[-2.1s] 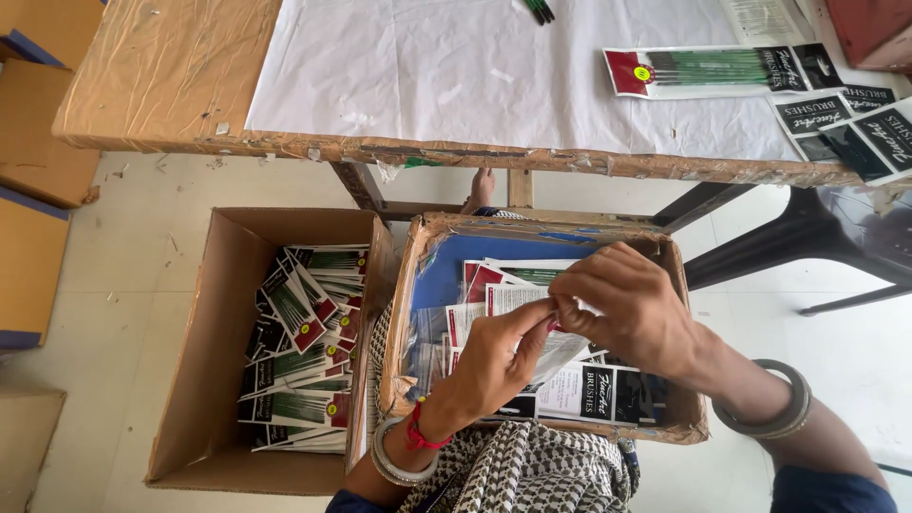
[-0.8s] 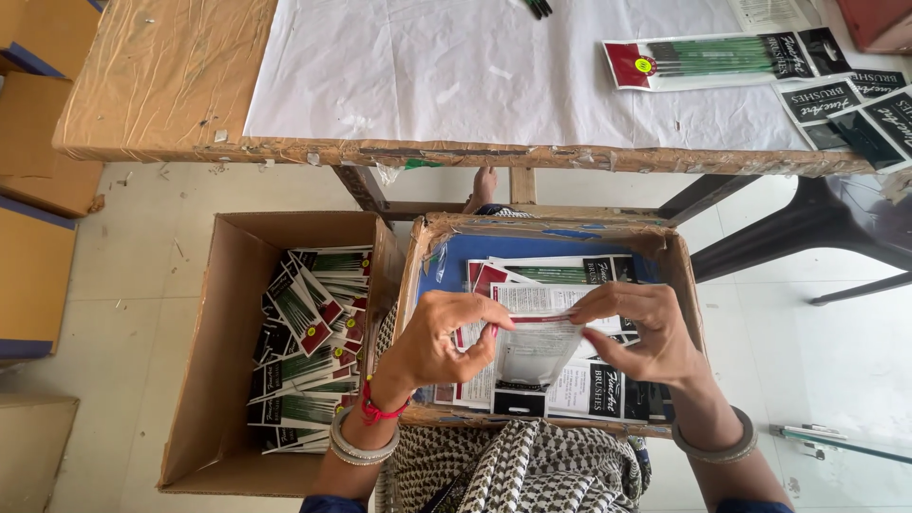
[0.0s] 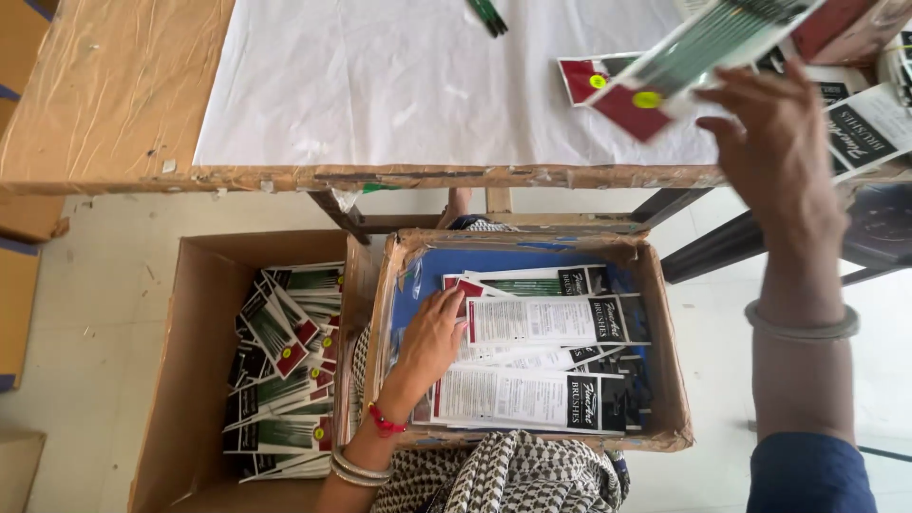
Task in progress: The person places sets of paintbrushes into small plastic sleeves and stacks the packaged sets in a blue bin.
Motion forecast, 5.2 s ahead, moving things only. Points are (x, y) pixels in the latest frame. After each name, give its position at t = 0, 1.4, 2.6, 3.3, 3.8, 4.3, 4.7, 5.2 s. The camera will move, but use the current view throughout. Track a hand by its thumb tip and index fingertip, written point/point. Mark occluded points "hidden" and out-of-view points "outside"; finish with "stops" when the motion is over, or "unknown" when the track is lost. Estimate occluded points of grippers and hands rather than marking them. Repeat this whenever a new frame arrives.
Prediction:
packaged paintbrush set: (712, 50) outside stops
packaged paintbrush set: (549, 319) (578, 321) (538, 356) (537, 345) (535, 352) (639, 348) (668, 22) (668, 22)
packaged paintbrush set: hidden hidden hidden hidden hidden (497, 309) (521, 304) (542, 321)
left hand: (465, 323)/(458, 293) (411, 284)/(433, 273) (527, 316)/(541, 293) (502, 318)/(509, 300) (493, 325)/(506, 318) (451, 310)/(460, 306) (451, 354)/(454, 343) (519, 333)/(500, 285)
right hand: (703, 114)/(692, 95) (552, 359)/(547, 319) (686, 241)/(681, 237) (574, 311)/(569, 307) (581, 324)/(569, 319) (635, 324)/(613, 307) (541, 308)/(533, 274) (531, 357)/(528, 334)

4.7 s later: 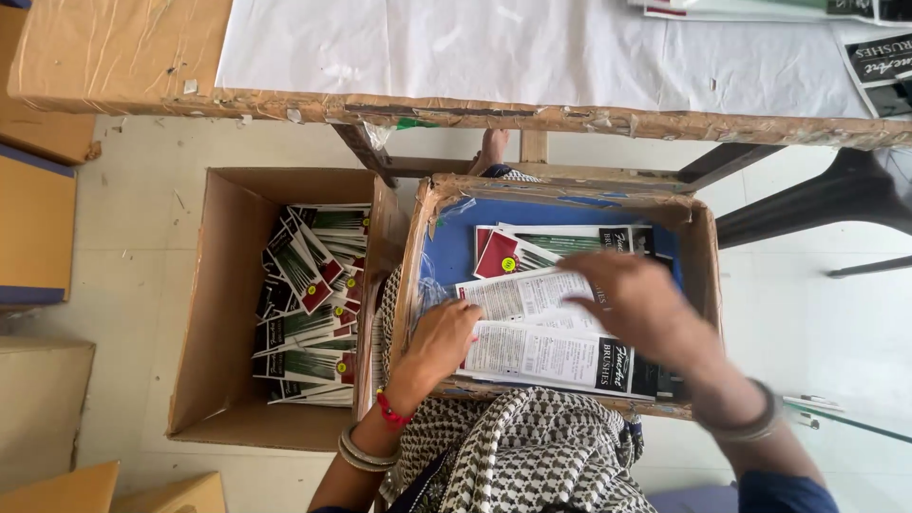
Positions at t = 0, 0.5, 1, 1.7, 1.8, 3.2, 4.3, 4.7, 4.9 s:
packaged paintbrush set: (549, 292) (574, 320) (576, 356) (585, 342) (579, 345) outside (792, 12) stops
packaged paintbrush set: hidden hidden (529, 345) (529, 345) (529, 345) (555, 299) (564, 363) (585, 367) (571, 356)
left hand: (471, 335)/(474, 324) (551, 335)/(533, 281) (581, 330)/(597, 301) (571, 335)/(595, 311) (559, 328)/(575, 312) (466, 296)/(473, 280) (560, 312)/(577, 301) (580, 339)/(599, 317) (557, 332)/(581, 304)
right hand: (572, 301)/(566, 265) (557, 350)/(555, 326) (597, 332)/(594, 296) (666, 329)/(654, 298) (623, 331)/(621, 324) (753, 259)/(751, 209) (618, 325)/(631, 305) (596, 318)/(603, 297) (766, 256)/(761, 247)

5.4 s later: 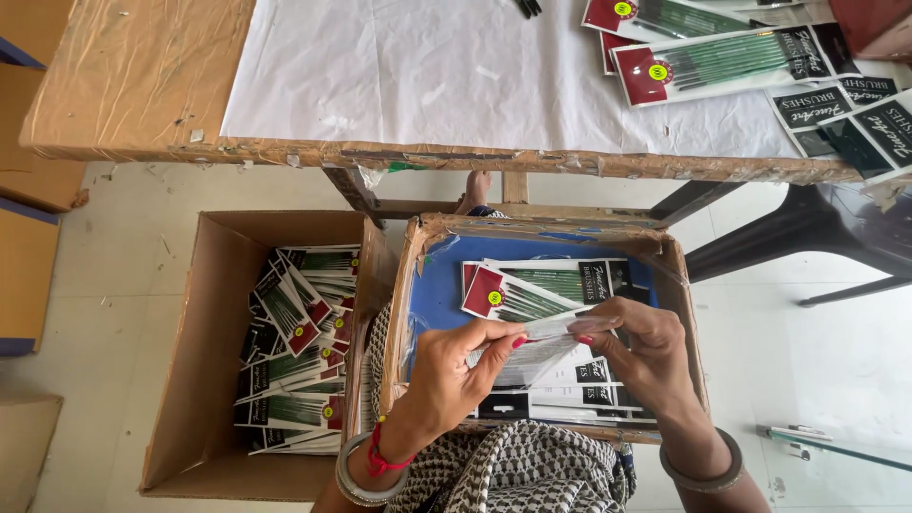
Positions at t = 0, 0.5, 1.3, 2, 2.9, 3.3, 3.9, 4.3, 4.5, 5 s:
packaged paintbrush set: (539, 359) (535, 373) (647, 232) (746, 109) stops
packaged paintbrush set: hidden hidden (542, 346) (525, 355) (542, 362) (547, 348) (548, 332) (556, 358) (562, 364) (567, 361)
left hand: (513, 338)/(520, 323) (496, 363)/(511, 355) (484, 372)/(480, 346) (478, 336)/(478, 319) (543, 332)/(550, 314) (542, 333)/(543, 314) (538, 353)/(542, 331) (549, 315)/(558, 309) (551, 317)/(564, 309) (566, 353)/(580, 329)
right hand: (582, 337)/(577, 325) (605, 347)/(584, 350) unknown

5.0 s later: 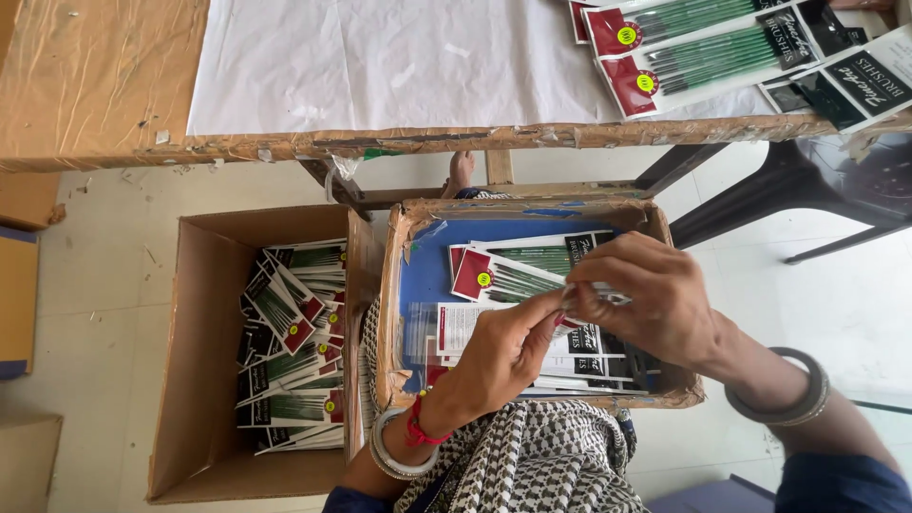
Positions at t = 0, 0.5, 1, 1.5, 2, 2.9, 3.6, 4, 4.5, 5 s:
packaged paintbrush set: (556, 321) (541, 314) (562, 320) (553, 311) (605, 219) (706, 41) stops
packaged paintbrush set: (477, 328) (477, 328) (477, 328) (477, 328) (545, 339) (558, 306) (566, 332) (534, 342) (524, 357) (503, 337)
packaged paintbrush set: hidden hidden hidden hidden (596, 305) (596, 305) (596, 305) (596, 305) (596, 305) (563, 335)
left hand: (557, 317)/(569, 293) (521, 305)/(537, 285) (502, 315)/(516, 306) (499, 300)/(505, 292) (449, 329)/(458, 308) (538, 285)/(549, 282) (567, 338)/(578, 304) (525, 327)/(534, 307) (502, 349)/(517, 342) (485, 317)/(489, 313)
right hand: (583, 290)/(585, 274) (596, 300)/(594, 278) (587, 300)/(585, 305) (596, 299)/(589, 276) unknown

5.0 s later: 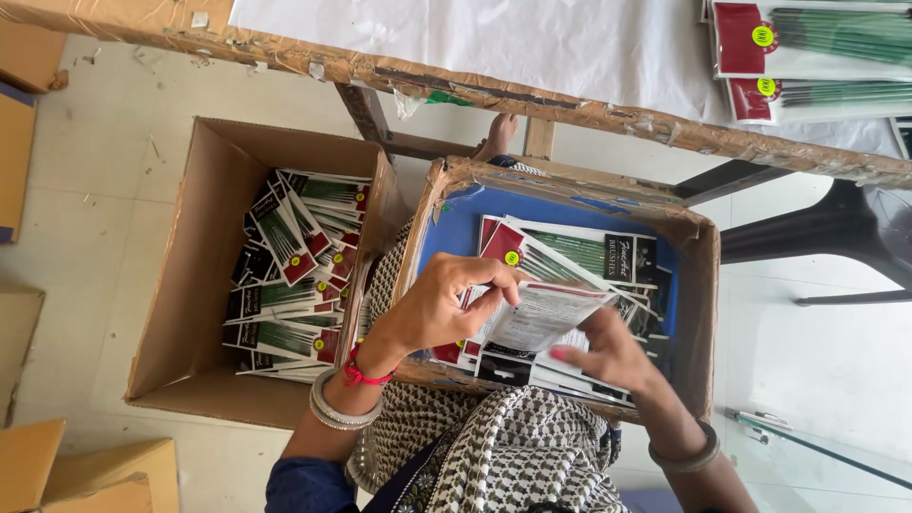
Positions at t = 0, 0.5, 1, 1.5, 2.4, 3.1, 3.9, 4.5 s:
packaged paintbrush set: (539, 325) (854, 48) (868, 49) (868, 49) (868, 49) (868, 49) (868, 49) hidden
packaged paintbrush set: (586, 330) (556, 336) (590, 319) (585, 342) (572, 325) (544, 325) (815, 77) (815, 77)
packaged paintbrush set: hidden hidden hidden (574, 369) (574, 369) (574, 369) (574, 369) (602, 309)
left hand: (503, 295)/(510, 292) (452, 299)/(468, 278) (560, 332)/(545, 268) (573, 310)/(590, 286) (535, 310)/(547, 291) (510, 318)/(516, 308) (478, 331)/(470, 314) (523, 305)/(516, 255)
right hand: (554, 336)/(558, 288) (745, 167)/(766, 124) (557, 344)/(556, 323) (589, 317)/(598, 284) (610, 312)/(614, 306) (589, 320)/(585, 310) (643, 270)/(647, 230) (596, 336)/(589, 318)

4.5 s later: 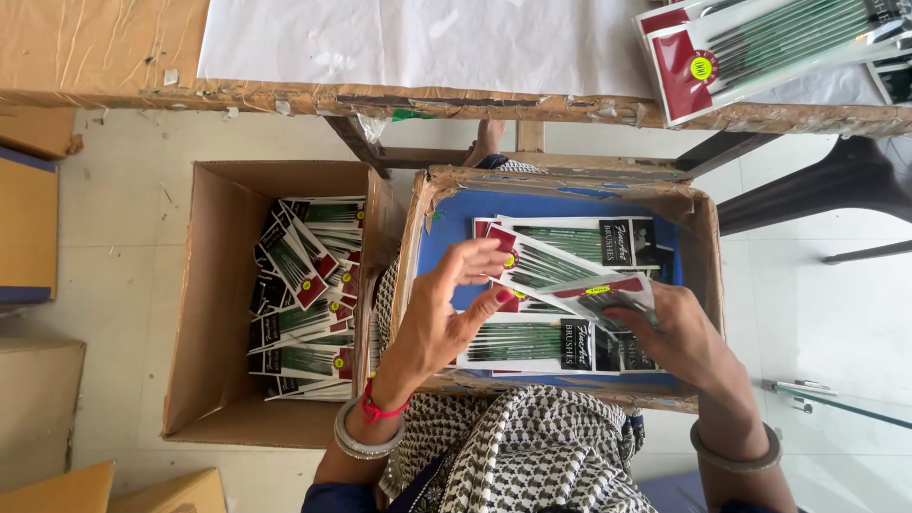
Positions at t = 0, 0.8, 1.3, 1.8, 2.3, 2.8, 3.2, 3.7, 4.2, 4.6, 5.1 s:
packaged paintbrush set: (598, 296) (583, 239) (654, 334) (692, 333) (672, 337) (725, 320) (693, 335) (745, 317) (746, 315) (805, 326) (666, 318)
packaged paintbrush set: (556, 271) (556, 271) (577, 280) (653, 327) (691, 329) (738, 310) hidden hidden hidden hidden hidden
packaged paintbrush set: hidden hidden hidden hidden (570, 287) (581, 286) (631, 254) hidden hidden hidden hidden
packaged paintbrush set: hidden hidden hidden hidden hidden (601, 260) (601, 260) (578, 250) (725, 294) hidden hidden
packaged paintbrush set: (527, 342) (527, 342) (527, 342) (527, 342) (527, 342) (527, 342) (527, 342) (527, 342) (527, 342) (524, 299) (635, 310)
left hand: (513, 302)/(503, 253) (514, 304)/(517, 300) (542, 288)/(562, 235) (634, 290)/(614, 289) (552, 249)/(550, 225) (573, 282)/(562, 257) (591, 261)/(592, 249) (546, 268)/(542, 217) (632, 306)/(632, 288) (508, 321)/(518, 272) (595, 276)/(596, 274)
right hand: (598, 324)/(589, 307) (617, 333)/(672, 283) (625, 351)/(611, 338) (654, 339)/(648, 309) (667, 345)/(659, 323) (709, 331)/(704, 311) (686, 342)/(670, 313) (723, 325)/(719, 306) (725, 318)/(724, 291) (796, 346)/(792, 322) (648, 326)/(640, 289)

